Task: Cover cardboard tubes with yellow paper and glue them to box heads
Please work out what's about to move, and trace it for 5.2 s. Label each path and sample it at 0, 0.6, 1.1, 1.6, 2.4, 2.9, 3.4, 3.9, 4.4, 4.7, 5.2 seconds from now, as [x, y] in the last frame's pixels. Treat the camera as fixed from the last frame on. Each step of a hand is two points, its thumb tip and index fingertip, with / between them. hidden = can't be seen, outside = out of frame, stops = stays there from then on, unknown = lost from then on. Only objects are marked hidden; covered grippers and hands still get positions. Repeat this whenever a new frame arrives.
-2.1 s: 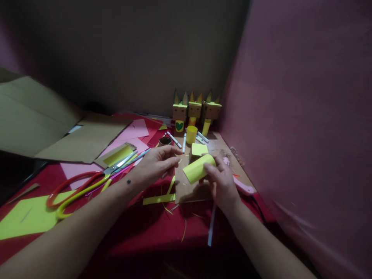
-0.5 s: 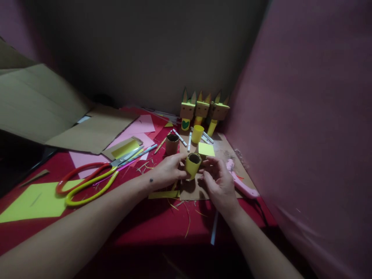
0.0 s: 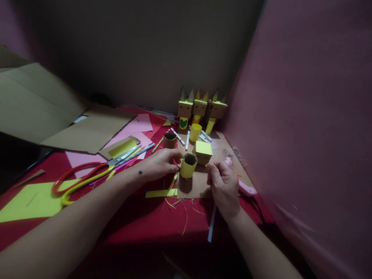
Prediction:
yellow-covered cardboard tube: [188, 165] [188, 165] [188, 165] [192, 166] [210, 135] stops
yellow paper strip: [195, 133] [195, 133] [195, 133] [195, 133] [195, 133] [190, 120] [174, 138] [175, 137] [181, 137] [178, 149] [172, 162]
bare brown cardboard tube: [170, 140] [170, 140] [170, 140] [167, 138] [165, 147] [164, 142] stops
left hand: [181, 169]/[186, 164] [180, 156]/[182, 160] [160, 134]/[158, 130] [172, 146]/[173, 139] [165, 155]/[168, 135] [168, 133]/[165, 117] [166, 143]/[175, 137] [160, 131]/[164, 129] [172, 136]/[172, 132] [176, 153]/[180, 133] [177, 154]/[173, 149]
right hand: [209, 163]/[207, 171] [213, 165]/[210, 178] [191, 170]/[200, 156] [196, 164]/[193, 150] [206, 130]/[202, 124] [197, 116]/[197, 124] [183, 135]/[184, 137] [180, 144]/[177, 139] [188, 139]/[184, 138] [185, 144]/[184, 151] [178, 149]/[182, 143]

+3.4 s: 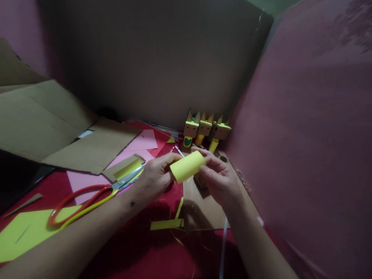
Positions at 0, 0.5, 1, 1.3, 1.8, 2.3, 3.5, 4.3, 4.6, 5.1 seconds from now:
yellow paper strip: [188, 167] [189, 165] [195, 166] [192, 177] [185, 191] [187, 181] [185, 186] [187, 185] [187, 180] [187, 179]
left hand: [179, 171]/[188, 165] [174, 159]/[179, 156] [187, 165]/[185, 158] [188, 181]/[192, 159] [189, 183]/[185, 177] [188, 176]/[190, 177] [187, 181]/[193, 170] [191, 180]/[185, 189] [188, 182]/[186, 190] [188, 182]/[186, 195]
right hand: [199, 166]/[201, 169] [195, 175]/[193, 170] [203, 169]/[199, 168] [201, 176]/[199, 182] [193, 179]/[195, 171] [193, 179]/[194, 178] [192, 182]/[187, 182] [193, 183]/[190, 190] [191, 184]/[188, 189] [193, 184]/[192, 194]

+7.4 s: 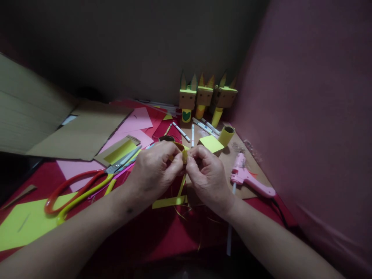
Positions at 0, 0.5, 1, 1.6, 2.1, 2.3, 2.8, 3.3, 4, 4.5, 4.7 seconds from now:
yellow paper strip: [184, 153] [183, 153] [185, 150] [183, 161] [181, 158] [180, 158] [179, 170] [177, 170] [174, 165] [184, 159] [191, 150]
left hand: [180, 154]/[179, 163] [182, 153]/[182, 163] [188, 157]/[185, 162] [189, 169]/[183, 170] [184, 165]/[182, 163] [184, 166]/[180, 165] [180, 179]/[181, 172] [179, 180]/[181, 173] [177, 173]/[175, 167] [192, 169]/[195, 149] [188, 164]/[196, 158]
right hand: [189, 158]/[188, 165] [187, 156]/[188, 165] [190, 157]/[190, 164] [185, 163]/[188, 166] [183, 166]/[190, 167] [186, 165]/[191, 172] [184, 179]/[192, 181] [180, 178]/[188, 181] [185, 177]/[190, 181] [193, 164]/[198, 170] [193, 162]/[199, 169]

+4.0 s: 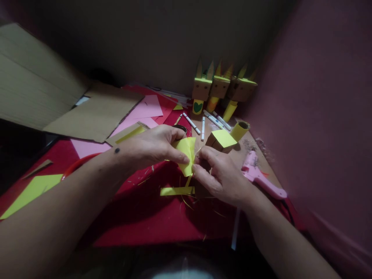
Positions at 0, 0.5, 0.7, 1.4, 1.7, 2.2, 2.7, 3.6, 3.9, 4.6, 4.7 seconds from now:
yellow paper strip: [186, 154] [197, 149] [206, 140] [201, 156] [198, 158] [195, 158] [193, 156] [195, 154] stops
left hand: [189, 162]/[188, 157] [205, 160]/[211, 139] [202, 154]/[211, 149] [202, 150]/[208, 156] [202, 150]/[208, 152] [199, 145]/[204, 149] [196, 143]/[201, 147] [198, 142]/[199, 142] stops
right hand: [195, 167]/[201, 172] [206, 155]/[211, 162] [207, 153]/[213, 160] [204, 150]/[208, 158] [205, 151]/[209, 158] [196, 159]/[203, 159] [196, 164]/[200, 161] [198, 165]/[196, 167] [196, 165]/[195, 168] [194, 168]/[199, 173] [196, 167]/[198, 171]

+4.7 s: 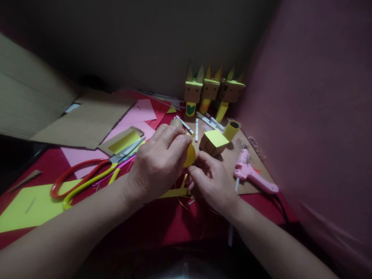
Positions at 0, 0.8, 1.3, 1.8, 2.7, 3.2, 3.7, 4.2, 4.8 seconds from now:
yellow paper strip: [190, 155] [194, 153] [196, 141] [192, 145] [188, 143] [190, 144] [189, 144] [190, 144] [198, 147]
left hand: [188, 144]/[191, 145] [191, 150]/[197, 141] [198, 154]/[196, 148] [191, 152]/[190, 156] [186, 150]/[185, 153] [187, 152]/[185, 153] [185, 151]/[187, 148] [189, 149]/[190, 143] [192, 157]/[192, 162]
right hand: [189, 168]/[191, 172] [198, 155]/[194, 143] [203, 153]/[198, 132] [194, 158]/[196, 133] [200, 153]/[191, 141] [200, 155]/[190, 149] [198, 158]/[191, 136] [198, 148]/[189, 136] [202, 145]/[195, 147]

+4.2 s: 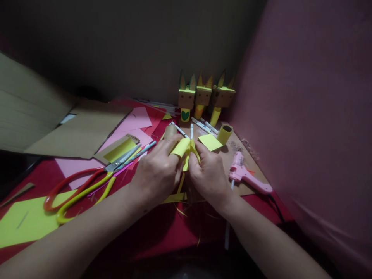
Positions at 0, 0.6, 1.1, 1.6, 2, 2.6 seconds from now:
yellow paper strip: [184, 150] [192, 152] [189, 149] [178, 130] [175, 135] [175, 128]
left hand: [183, 155]/[184, 148] [186, 162]/[186, 167] [183, 152]/[191, 148] [167, 134]/[178, 106] [161, 128]/[156, 108] [136, 112]/[127, 99]
right hand: [192, 153]/[183, 142] [196, 150]/[189, 152] [200, 145]/[197, 156] [205, 145]/[197, 140] [208, 135]/[199, 140] [217, 132]/[202, 137]

